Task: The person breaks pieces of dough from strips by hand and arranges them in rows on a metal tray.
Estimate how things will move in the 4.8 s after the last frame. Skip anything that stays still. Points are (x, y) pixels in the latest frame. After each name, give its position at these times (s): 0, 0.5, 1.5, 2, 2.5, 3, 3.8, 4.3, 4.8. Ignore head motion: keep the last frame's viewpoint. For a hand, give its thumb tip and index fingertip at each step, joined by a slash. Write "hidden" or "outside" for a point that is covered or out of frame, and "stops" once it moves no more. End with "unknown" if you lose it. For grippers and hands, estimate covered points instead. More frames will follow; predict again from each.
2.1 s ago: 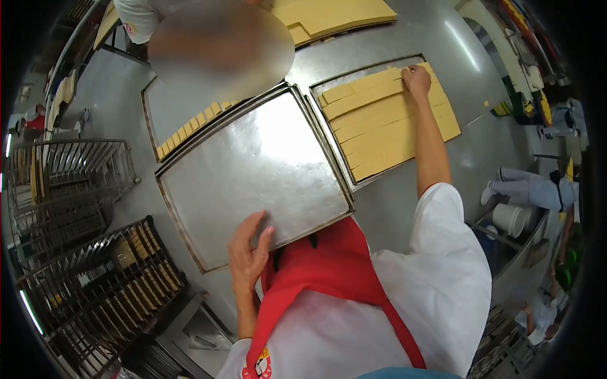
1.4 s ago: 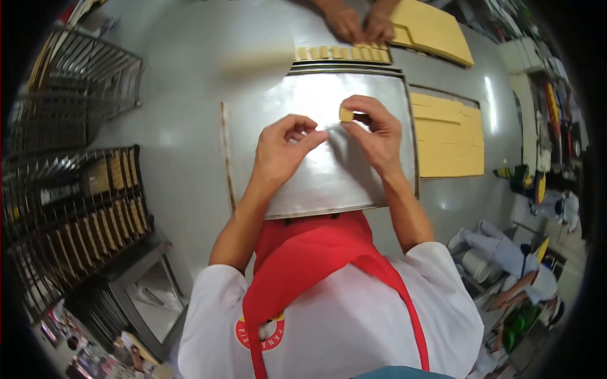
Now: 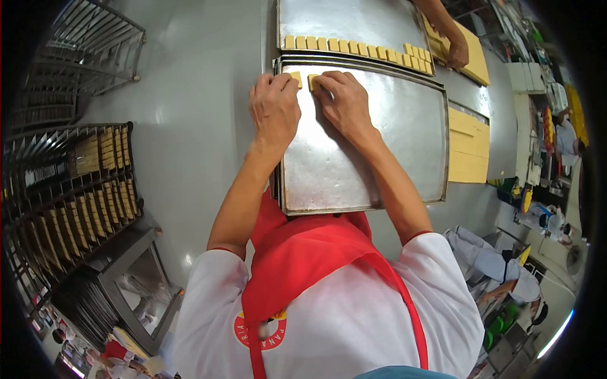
small dough piece: (313, 82) (306, 73) stops
small dough piece: hidden hidden hidden hidden hidden hidden hidden (335, 75) (321, 75)
small dough piece: hidden hidden hidden hidden hidden hidden (356, 102) (356, 80) (341, 80)
left hand: (294, 91)/(296, 85) (290, 85)/(289, 74) (393, 159)/(392, 145) (390, 158)/(386, 144) (362, 149)/(360, 133) (369, 143)/(363, 118) (359, 100)/(350, 101) (334, 80)/(333, 73) (319, 87)/(321, 81)
right hand: (319, 92)/(318, 81) (313, 85)/(312, 73) (464, 117)/(469, 123) (476, 131)/(474, 130) (415, 153)/(413, 146) (390, 132)/(389, 118) (355, 112)/(351, 92) (351, 89)/(349, 74) (344, 87)/(344, 78)

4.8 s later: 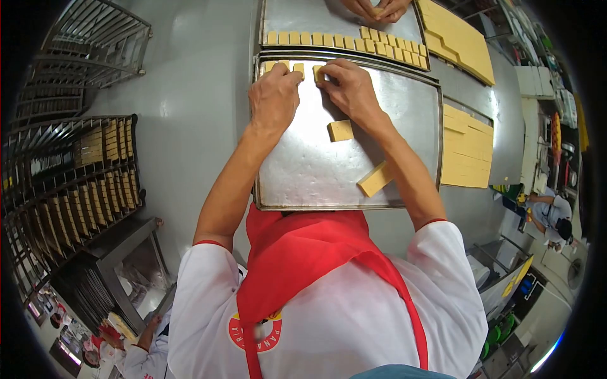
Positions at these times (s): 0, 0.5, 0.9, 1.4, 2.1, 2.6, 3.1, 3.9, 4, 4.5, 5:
small dough piece: hidden hidden hidden hidden hidden hidden hidden (374, 91) (373, 92) (374, 85) (369, 80)
square dough block: (340, 131) (340, 131) (340, 131) (340, 131) (340, 131) (340, 131) (336, 121) (344, 88) (342, 87) (340, 80) hidden
left hand: (297, 82)/(299, 76) (295, 79)/(299, 73) (308, 83)/(312, 58) (339, 87)/(321, 65) (323, 82)/(324, 81) (324, 80)/(324, 75) (330, 93)/(321, 83) (377, 90)/(368, 94) (377, 90)/(369, 93) (364, 83)/(358, 81) (351, 87)/(353, 83)
right hand: (322, 82)/(322, 72) (313, 77)/(315, 70) (325, 75)/(325, 72) (344, 77)/(341, 76) (349, 86)/(348, 77) (348, 79)/(344, 70) (345, 134)/(342, 110) (373, 98)/(372, 81) (372, 99)/(371, 82) (374, 93)/(375, 77) (375, 91)/(374, 85)

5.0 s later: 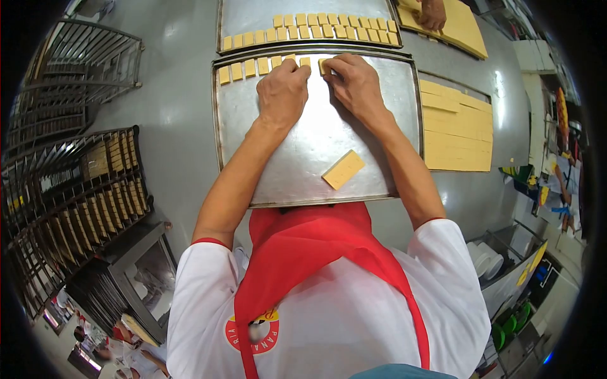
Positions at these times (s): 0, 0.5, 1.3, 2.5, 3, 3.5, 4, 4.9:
small dough piece: hidden hidden (338, 71) (347, 61) stops
small dough piece: hidden hidden hidden hidden hidden hidden (412, 123) (382, 76)
long dough block: (342, 170) (342, 170) (342, 170) (342, 170) (345, 168) (389, 146) (386, 129) hidden
left hand: (305, 77)/(307, 72) (305, 75)/(307, 68) (343, 80)/(326, 64) (338, 82)/(333, 76) (342, 185)/(337, 162) (383, 158)/(369, 130) (404, 126)/(398, 124) (362, 79)/(360, 75)
right hand: (330, 76)/(328, 70) (323, 72)/(324, 61) (345, 70)/(345, 69) (356, 84)/(355, 67) (355, 175)/(344, 153) (388, 158)/(396, 134) (404, 134)/(404, 116) (380, 84)/(382, 71)

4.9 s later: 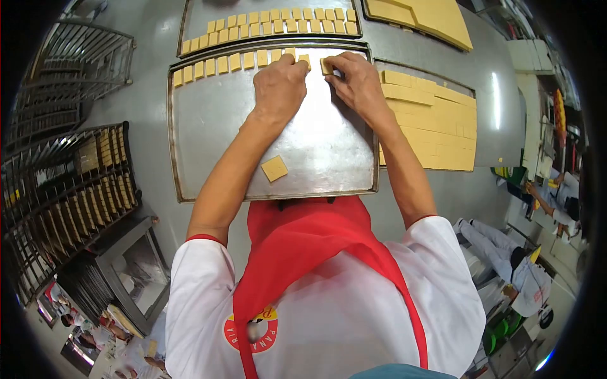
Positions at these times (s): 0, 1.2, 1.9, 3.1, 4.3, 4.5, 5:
small dough piece: (326, 66) (317, 55) stops
small dough piece: hidden (329, 68) (348, 55) stops
small dough piece: hidden hidden hidden hidden (339, 97) (363, 60) (358, 60)
small dough piece: hidden hidden hidden hidden (314, 116) (316, 121) (303, 136)
square dough block: (274, 169) (274, 169) (274, 169) (284, 136) hidden hidden hidden
left hand: (305, 71)/(304, 68) (337, 80)/(336, 48) (331, 63)/(330, 58) (274, 118)/(267, 107) (305, 120)/(310, 119) (307, 125)/(312, 123) (296, 142)/(298, 137)
right hand: (327, 75)/(328, 61) (333, 62)/(326, 68) (348, 62)/(349, 56) (293, 153)/(285, 131) (335, 106)/(340, 84) (361, 67)/(367, 51) (361, 68)/(364, 50)

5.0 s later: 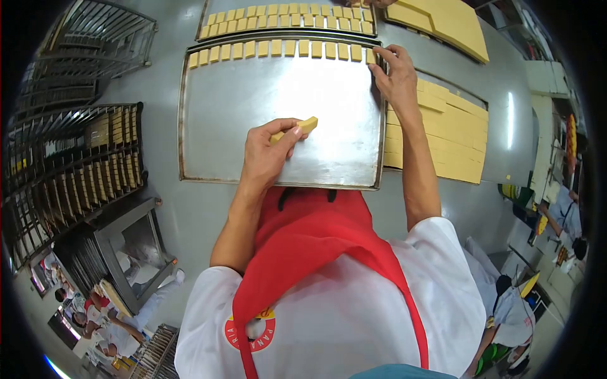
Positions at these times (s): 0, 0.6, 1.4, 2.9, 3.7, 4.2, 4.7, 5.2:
small dough piece: (308, 124) (189, 80) stops
small dough piece: hidden hidden (194, 93) (212, 71) stops
long dough block: hidden hidden hidden hidden hidden (436, 105) (418, 116) (326, 104)
left hand: (300, 129)/(303, 125) (186, 90)/(187, 86) (192, 100)/(188, 73) (195, 93)/(192, 81) (251, 115)/(246, 102) (263, 115)/(259, 103) (253, 116)/(251, 104) (272, 137)/(274, 122)
right hand: (373, 65)/(377, 48) (271, 118)/(269, 102) (191, 88)/(196, 94) (232, 76)/(230, 63) (427, 89)/(445, 96) (434, 97)/(440, 96) (414, 118)/(417, 104) (332, 101)/(333, 87)

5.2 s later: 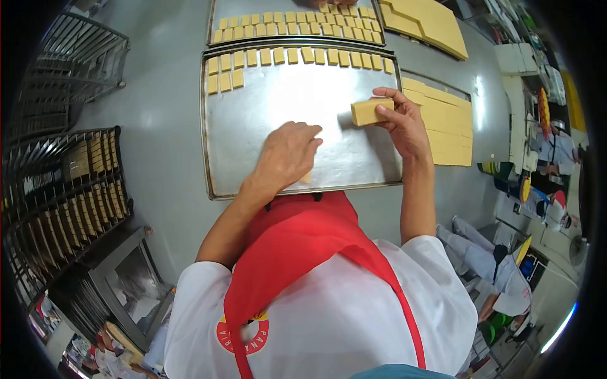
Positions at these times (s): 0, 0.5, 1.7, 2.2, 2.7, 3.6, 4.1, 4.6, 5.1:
small dough piece: hidden hidden (265, 97) (249, 81) (249, 79) (249, 79) hidden hidden hidden
small dough piece: hidden hidden (275, 94) (270, 82) (261, 76) (261, 76) hidden hidden hidden
small dough piece: hidden hidden hidden hidden hidden (238, 94) (258, 84) (277, 76) (278, 75)
small dough piece: hidden hidden hidden hidden hidden hidden (284, 87) (292, 76) (290, 74)
long dough block: (372, 112) (293, 119) (254, 147) stops
left hand: (318, 144)/(317, 129) (286, 124)/(282, 102) (267, 100)/(266, 99) (248, 91)/(249, 91) (243, 90)/(241, 81) (249, 93)/(247, 71) (283, 95)/(272, 73) (280, 86)/(277, 79) (275, 86)/(272, 75)
right hand: (376, 109)/(371, 96) (298, 115)/(292, 102) (272, 106)/(265, 87) (277, 91)/(272, 83) (267, 83)/(266, 79) (269, 82)/(268, 75) (290, 83)/(288, 86) (295, 83)/(295, 79) (291, 88)/(292, 79)

